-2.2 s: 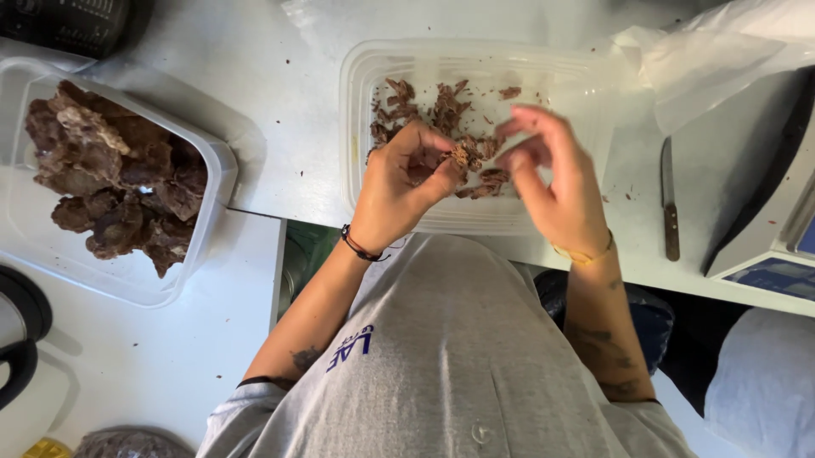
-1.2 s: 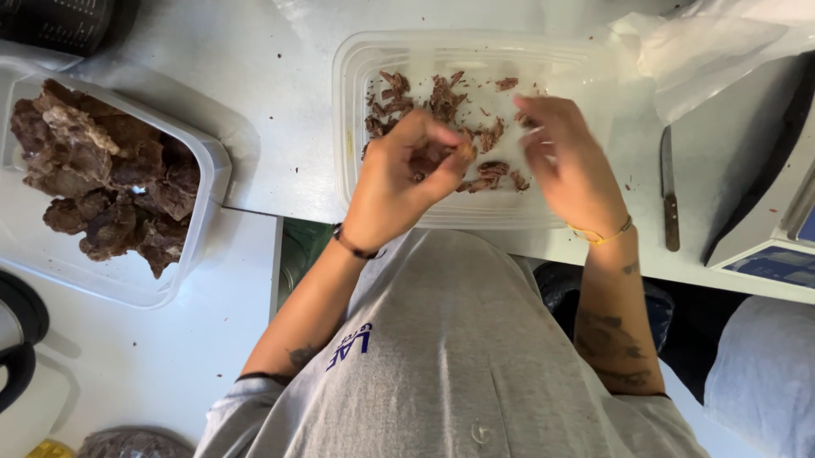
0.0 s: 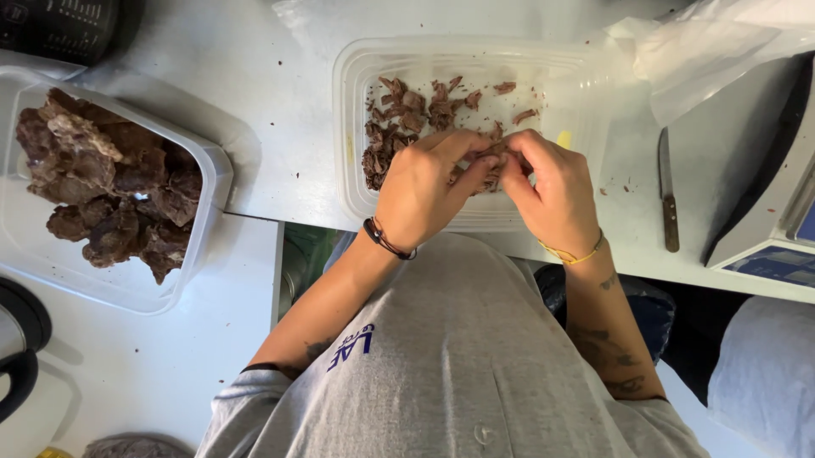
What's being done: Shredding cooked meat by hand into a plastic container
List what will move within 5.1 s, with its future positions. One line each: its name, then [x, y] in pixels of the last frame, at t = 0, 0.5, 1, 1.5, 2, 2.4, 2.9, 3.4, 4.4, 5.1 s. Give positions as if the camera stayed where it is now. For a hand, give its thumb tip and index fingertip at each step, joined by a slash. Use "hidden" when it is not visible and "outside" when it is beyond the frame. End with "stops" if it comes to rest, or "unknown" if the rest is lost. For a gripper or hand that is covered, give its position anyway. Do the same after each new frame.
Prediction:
small piece of cooked meat: [498, 151] [495, 171] [475, 156] [482, 147] [495, 151] [522, 154] [455, 144] [494, 133] [482, 135] [516, 125]
pile of shredded meat: [420, 126] [420, 126] [420, 126] [420, 126] [412, 131] [397, 129] [397, 129] [397, 129] [397, 129] [416, 124]
left hand: [486, 162]/[486, 148] [434, 148]/[426, 96] [474, 167]/[466, 141] [455, 146]/[457, 140] [429, 157]/[448, 116] [449, 147]/[453, 140] [444, 155]/[460, 101] [482, 141]/[496, 118] [479, 155]/[467, 143] [445, 140]/[424, 159]
right hand: [513, 157]/[511, 164] [521, 170]/[497, 167] [471, 169]/[470, 144] [495, 154]/[497, 145] [499, 160]/[497, 143] [491, 148]/[507, 145] [453, 152]/[459, 138] [509, 135]/[517, 130] [481, 153]/[478, 143] [505, 146]/[494, 137]

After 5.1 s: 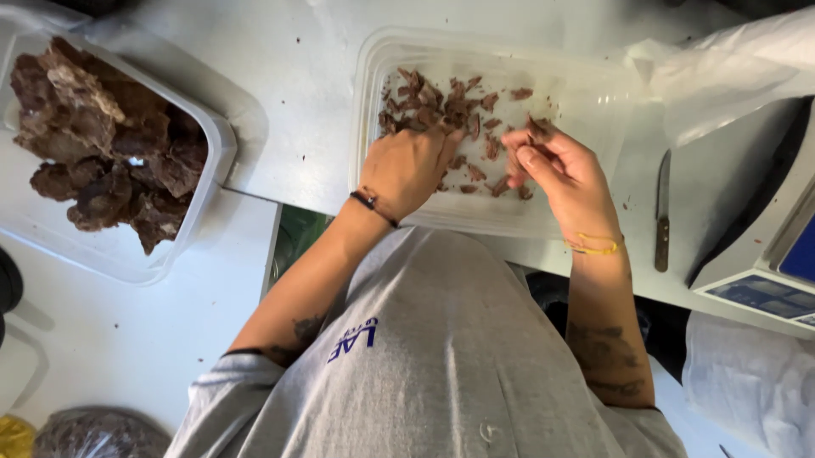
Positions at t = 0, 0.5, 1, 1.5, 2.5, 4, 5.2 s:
small piece of cooked meat: [535, 132] [484, 137] [501, 124] [497, 151] [473, 152] [477, 135] [497, 148]
pile of shredded meat: [436, 120] [425, 123] [425, 123] [451, 130] stops
left hand: [461, 139]/[436, 156] [481, 151]/[476, 142] [497, 132]/[489, 160] [448, 138]/[430, 103] [467, 154]/[473, 138] [469, 157]/[459, 141] [495, 158]/[492, 133]
right hand: [521, 152]/[511, 141] [490, 138]/[520, 116] [499, 138]/[517, 116] [535, 180]/[516, 187] [477, 168]/[470, 152] [480, 143]/[481, 132] [505, 149]/[502, 148]

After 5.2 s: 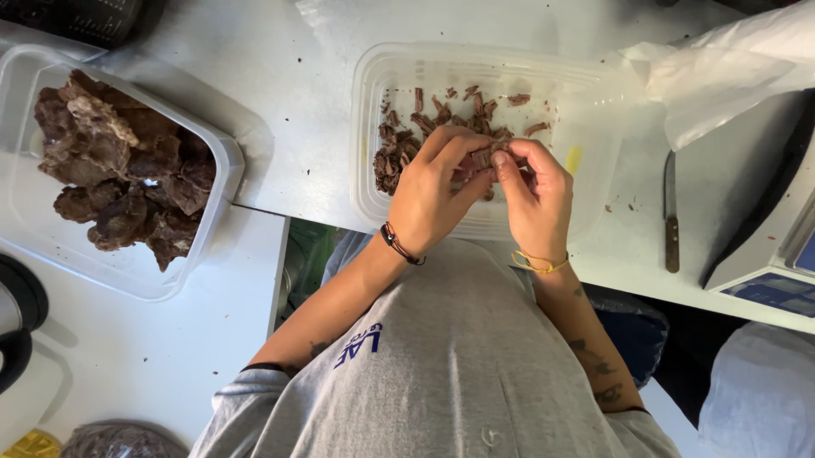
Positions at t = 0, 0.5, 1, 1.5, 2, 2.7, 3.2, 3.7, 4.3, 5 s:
small piece of cooked meat: [492, 154] [452, 147] [439, 146] [470, 158] [451, 176] [454, 152] [469, 151] [465, 149] [476, 137] [476, 164]
pile of shredded meat: [436, 137] [436, 137] [444, 144] [440, 138] [440, 138] [440, 138] [440, 138] [440, 138] [465, 150] [456, 142]
left hand: [489, 164]/[485, 139] [458, 164]/[449, 171] [416, 151]/[433, 122] [473, 168]/[462, 149] [466, 186]/[460, 174] [444, 158]/[457, 108] [465, 157]/[457, 155] [464, 149]/[450, 156] [441, 157]/[434, 170] [458, 173]/[467, 142]
right hand: [500, 154]/[498, 154] [524, 148]/[550, 174] [461, 173]/[462, 160] [472, 167]/[474, 163] [553, 136]/[546, 130] [458, 157]/[461, 145] [472, 155]/[472, 156] [561, 125]/[539, 113] [500, 178]/[495, 171] [495, 177]/[501, 186]

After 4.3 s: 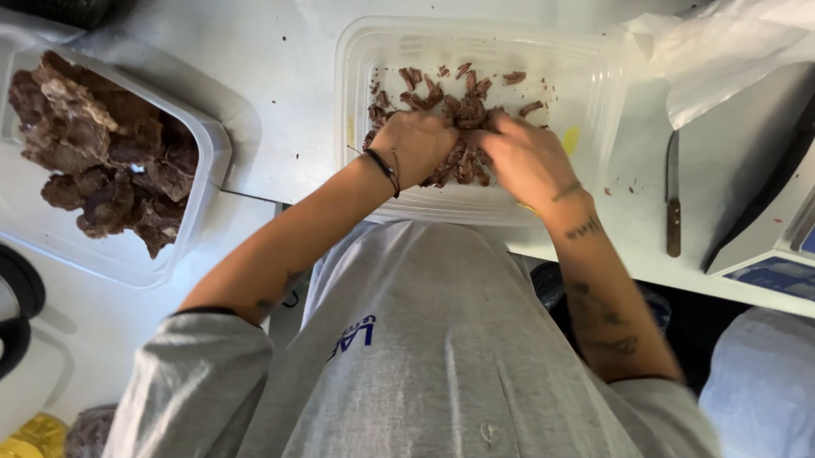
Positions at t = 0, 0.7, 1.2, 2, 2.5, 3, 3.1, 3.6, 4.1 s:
small piece of cooked meat: [469, 117] [466, 144] [487, 154] hidden hidden hidden hidden hidden hidden
pile of shredded meat: [456, 130] [450, 123] [450, 123] [450, 123] [458, 130] [459, 117] [460, 117] [468, 127] [472, 124]
left hand: [433, 138]/[426, 152] [447, 154]/[456, 121] [489, 160]/[499, 155] [479, 136]/[476, 137] [453, 139]/[448, 108] [345, 95]/[368, 68] [351, 107]/[380, 85] [434, 179]/[431, 161] [443, 168]/[456, 152]
right hand: [495, 160]/[489, 153] [487, 158]/[493, 168] [505, 155]/[498, 179] [673, 316]/[673, 311] [626, 236]/[623, 211] [402, 164]/[391, 166] [412, 158]/[412, 158] [487, 91]/[476, 96] [518, 91]/[520, 120]

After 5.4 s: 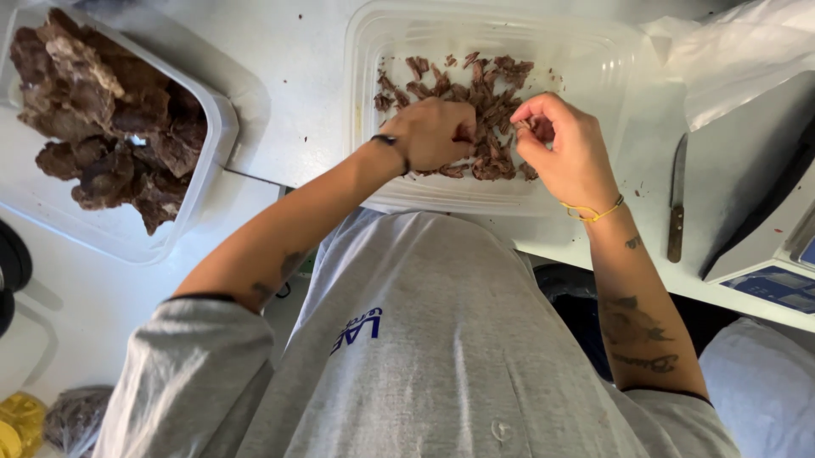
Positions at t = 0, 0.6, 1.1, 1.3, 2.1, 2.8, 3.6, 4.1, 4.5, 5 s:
pile of shredded meat: [479, 118] [483, 115] [483, 115] [483, 115] [469, 121] [482, 118] [480, 124] [490, 130] [488, 135] [453, 131]
left hand: [477, 146]/[465, 132] [483, 100]/[478, 98] [532, 105]/[546, 127] [472, 51]/[473, 34] [405, 112]/[417, 112] [462, 112]/[463, 107] [447, 90]/[417, 119] [446, 110]/[481, 81] [470, 110]/[476, 74] [390, 108]/[397, 107]
right hand: [526, 134]/[518, 118] [548, 145]/[520, 137] [561, 126]/[555, 123] [642, 210]/[641, 197] [488, 159]/[466, 125] [509, 128]/[511, 111] [558, 94]/[559, 128] [519, 250]/[539, 310] [476, 113]/[488, 64] [486, 154]/[481, 146]

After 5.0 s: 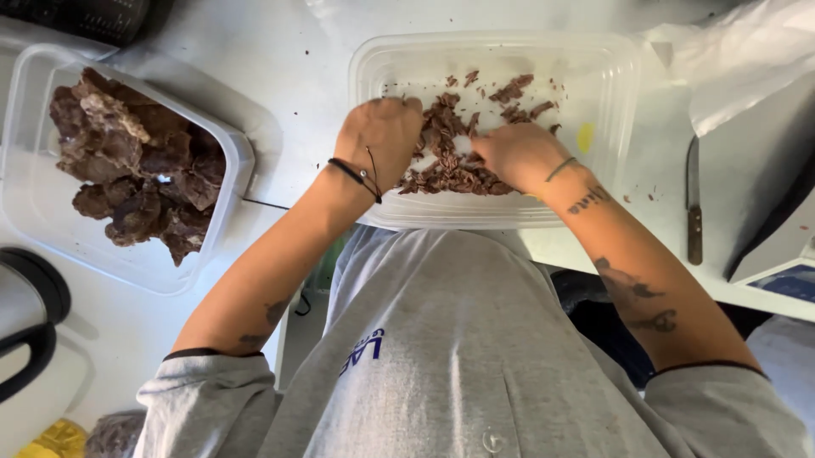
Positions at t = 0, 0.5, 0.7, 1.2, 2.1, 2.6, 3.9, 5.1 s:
pile of shredded meat: [458, 150] [469, 159] [488, 154] [486, 154] [493, 153] stops
left hand: [396, 132]/[402, 131] [416, 168]/[415, 153] [479, 151]/[465, 122] [449, 155]/[454, 140] [511, 142]/[505, 131] [494, 139]/[498, 127] [512, 125]/[495, 135] [466, 145]/[447, 136]
right hand: [493, 169]/[488, 161] [462, 148]/[449, 136] [502, 137]/[487, 112] [530, 144]/[536, 135] [520, 133]/[516, 120] [520, 132]/[517, 122] [524, 113]/[524, 112] [466, 150]/[461, 144]

